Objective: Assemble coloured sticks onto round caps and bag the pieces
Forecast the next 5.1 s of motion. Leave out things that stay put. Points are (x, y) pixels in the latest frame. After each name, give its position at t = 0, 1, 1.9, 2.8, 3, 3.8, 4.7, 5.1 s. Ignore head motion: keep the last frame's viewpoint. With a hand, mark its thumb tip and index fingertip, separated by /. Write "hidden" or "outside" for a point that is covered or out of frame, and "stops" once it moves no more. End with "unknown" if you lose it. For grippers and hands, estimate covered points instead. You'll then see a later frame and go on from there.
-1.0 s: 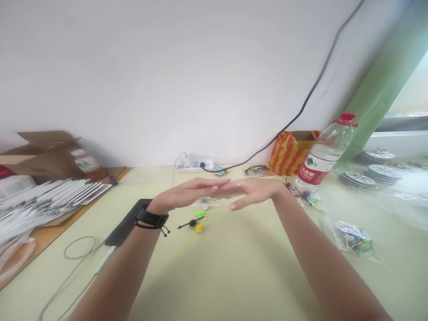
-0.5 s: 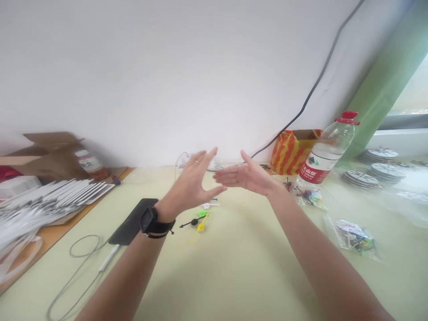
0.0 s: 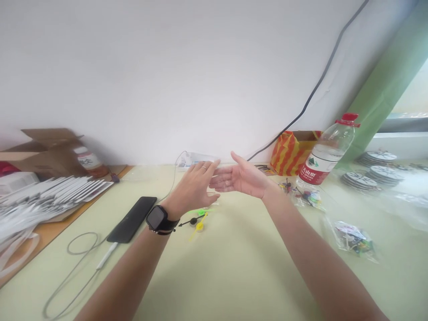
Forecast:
small clear zip bag: (217, 174) (193, 177) (198, 180) (204, 183) (199, 186) (196, 188) (195, 185) (194, 176)
red pointer with round cap: hidden (207, 192) (219, 160) (206, 187) (197, 190) hidden (190, 194) (192, 187)
blue pointer with round cap: (206, 198) (205, 199) (223, 167) (203, 190) (190, 194) (186, 197) stops
white pointer with round cap: (206, 205) (206, 205) (206, 205) (206, 205) (206, 205) (207, 204) (220, 168) (204, 169)
green pointer with round cap: (201, 212) (201, 212) (201, 212) (201, 212) (201, 212) (203, 212) (216, 175) (196, 174)
left hand: (218, 192)/(224, 164) (199, 189)/(199, 174) (202, 185)/(211, 173) (205, 194)/(217, 181) (203, 190)/(213, 177) (203, 191)/(212, 178) (202, 186)/(214, 176) (191, 182)/(208, 168)
right hand: (232, 153)/(215, 174) (215, 197)/(211, 198) (232, 164)/(229, 164) (230, 164)/(226, 163) (225, 184)/(224, 185) (217, 208)/(213, 208) (228, 169)/(228, 167) (226, 160)/(224, 158)

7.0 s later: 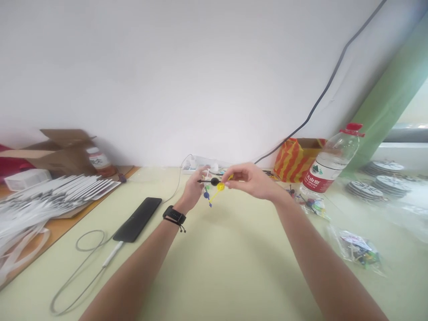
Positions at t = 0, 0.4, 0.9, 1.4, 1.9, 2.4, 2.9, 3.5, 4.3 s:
small clear zip bag: (208, 187) (222, 191) (226, 196) (229, 199) (228, 197) (229, 197) (228, 198) (227, 195) (241, 181)
blue pointer with round cap: (207, 195) (226, 203) (232, 208) (236, 211) (235, 208) (236, 208) (236, 209) (236, 207) hidden
green pointer with round cap: hidden hidden (224, 197) (227, 201) (226, 198) (226, 198) (224, 199) (223, 196) (243, 186)
black pointer with round cap: (214, 181) (232, 163) (232, 173) (233, 176) (230, 179) (230, 179) (230, 181) (226, 190) (241, 181)
yellow pointer with round cap: (221, 186) (236, 168) (234, 179) (236, 182) (231, 185) (232, 184) (228, 197) (223, 194) (238, 179)
left hand: (205, 179)/(210, 169) (230, 189)/(224, 179) (233, 205)/(232, 195) (239, 209)/(236, 200) (238, 206)/(231, 200) (238, 205)/(234, 198) (238, 207)/(235, 198) (238, 204)/(233, 199) (232, 201)/(225, 180)
right hand: (226, 184)/(221, 183) (241, 168)/(236, 168) (240, 178)/(237, 180) (238, 177)/(234, 180) (231, 178)/(231, 182) (233, 176)/(231, 179) (236, 174)/(230, 179) (230, 186)/(229, 186) (236, 171)/(237, 175)

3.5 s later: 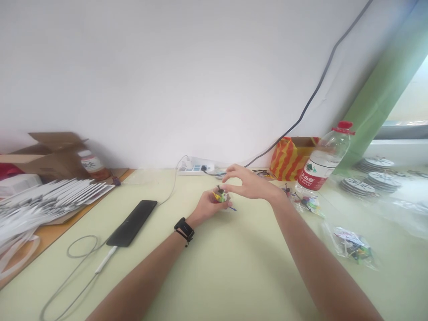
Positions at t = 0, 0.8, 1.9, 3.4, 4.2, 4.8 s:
small clear zip bag: (222, 196) (235, 182) (234, 202) (228, 183) (227, 203) (223, 192)
green pointer with round cap: (218, 197) (237, 186) (239, 211) (232, 192) (233, 212) (229, 202)
black pointer with round cap: (221, 191) (234, 182) (233, 199) (232, 184) (231, 203) (227, 192)
yellow pointer with round cap: (217, 195) (232, 180) (229, 197) (226, 182) (224, 201) (218, 193)
left hand: (233, 205)/(229, 200) (227, 202)/(221, 181) (218, 193)/(231, 193) (205, 180)/(220, 185) (209, 179)/(226, 189) (223, 183)/(225, 180)
right hand: (224, 187)/(224, 187) (230, 172)/(231, 176) (224, 178)/(226, 184) (228, 173)/(230, 177) (224, 188)/(225, 189) (223, 181)/(227, 183)

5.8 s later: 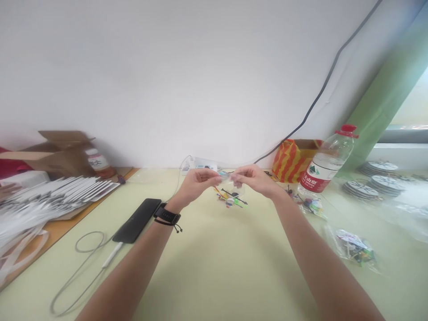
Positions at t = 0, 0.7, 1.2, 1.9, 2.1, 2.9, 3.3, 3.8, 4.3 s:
small clear zip bag: (228, 192) (222, 188) (221, 186) (224, 182) (223, 180) (225, 185) (227, 193) (231, 194) (235, 201)
green pointer with round cap: (236, 202) (230, 198) (228, 196) (231, 191) (230, 188) (232, 194) (233, 202) (238, 202) (243, 211)
black pointer with round cap: (235, 194) (228, 193) (227, 189) (229, 184) (228, 183) (230, 187) (232, 194) (236, 195) (240, 201)
yellow pointer with round cap: (224, 196) (219, 194) (217, 190) (218, 187) (218, 185) (221, 187) (223, 194) (227, 195) (231, 201)
left hand: (221, 179)/(222, 179) (219, 180)/(219, 177) (214, 176)/(214, 174) (213, 175)/(212, 171) (215, 173)/(214, 171) (222, 177)/(222, 173) (222, 181)/(222, 186) (223, 183)/(221, 190) (231, 187)/(230, 193)
right hand: (232, 178)/(232, 182) (227, 179)/(228, 180) (233, 173)/(230, 174) (234, 173)/(232, 169) (233, 171)/(230, 168) (228, 176)/(227, 179) (226, 181)/(230, 189) (230, 182)/(235, 190) (233, 188)/(237, 195)

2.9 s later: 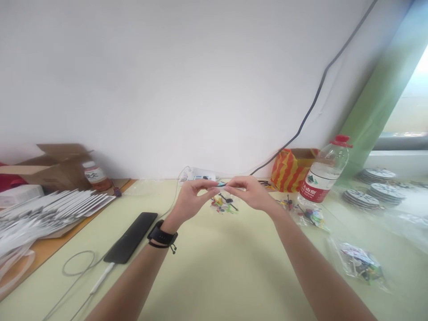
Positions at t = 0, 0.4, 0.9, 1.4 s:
small clear zip bag: (223, 199) (226, 207) (230, 208) (235, 215)
green pointer with round cap: (231, 208) (233, 216) (238, 217) (243, 226)
black pointer with round cap: (229, 201) (231, 208) (235, 209) (239, 216)
yellow pointer with round cap: (220, 201) (222, 208) (226, 209) (230, 215)
left hand: (220, 191)/(220, 186) (221, 194)/(221, 199) (221, 197)/(220, 203) (229, 201)/(229, 206)
right hand: (227, 189)/(226, 192) (225, 195)/(229, 202) (229, 196)/(234, 204) (232, 202)/(237, 209)

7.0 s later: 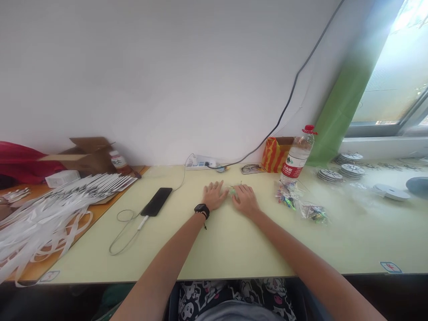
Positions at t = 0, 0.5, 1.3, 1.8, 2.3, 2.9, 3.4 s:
bunch of coloured pointers: (233, 192) (233, 191) (233, 186) (228, 188) (220, 176) (221, 183) (220, 199)
second clear zip bag: (232, 193) (231, 193) (229, 188) (224, 190) (219, 179) (215, 161) (237, 174)
left hand: (227, 191)/(223, 182) (223, 192)/(224, 191) (217, 184)/(216, 182) (221, 184)/(220, 189) (204, 177)/(214, 184) (204, 180)/(214, 182) (213, 186)/(216, 185)
right hand: (234, 195)/(234, 189) (240, 188)/(239, 184) (245, 183)/(242, 182) (241, 185)/(237, 185) (228, 173)/(220, 174) (224, 167)/(217, 169) (246, 162)/(242, 165)

